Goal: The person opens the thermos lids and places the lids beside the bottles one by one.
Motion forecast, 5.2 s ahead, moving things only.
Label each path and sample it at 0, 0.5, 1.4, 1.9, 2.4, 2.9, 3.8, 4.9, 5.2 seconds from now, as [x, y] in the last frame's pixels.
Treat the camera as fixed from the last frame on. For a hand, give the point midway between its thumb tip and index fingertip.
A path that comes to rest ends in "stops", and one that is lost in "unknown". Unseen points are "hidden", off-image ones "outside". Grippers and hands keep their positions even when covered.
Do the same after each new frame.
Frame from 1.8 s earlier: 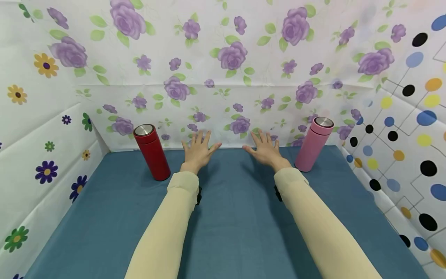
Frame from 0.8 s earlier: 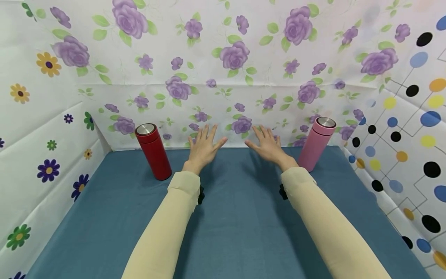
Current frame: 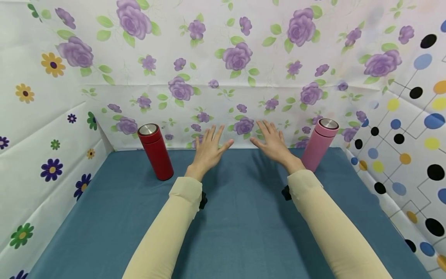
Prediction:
right hand: [250, 130] [252, 129] [254, 127] [255, 125] [259, 125] [265, 124] [283, 120] [313, 120] [318, 121]

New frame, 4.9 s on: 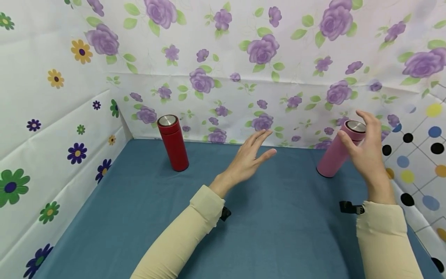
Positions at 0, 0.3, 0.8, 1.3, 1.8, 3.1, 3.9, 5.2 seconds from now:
right hand: [342, 121] [347, 123] [359, 127] [356, 135] [347, 139] [336, 144] [335, 144] [327, 141]

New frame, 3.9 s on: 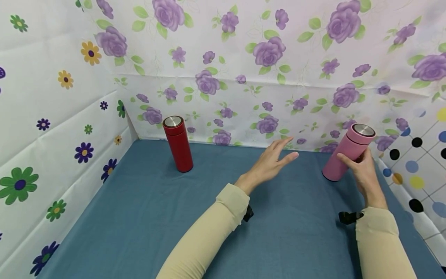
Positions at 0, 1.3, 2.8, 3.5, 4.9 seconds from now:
pink thermos bottle: [345, 156] [338, 154] [301, 155] [286, 159] [260, 166]
pink thermos lid with steel top: [362, 133] [355, 129] [312, 125] [294, 130] [264, 136]
right hand: [341, 147] [333, 144] [295, 145] [280, 149] [254, 155]

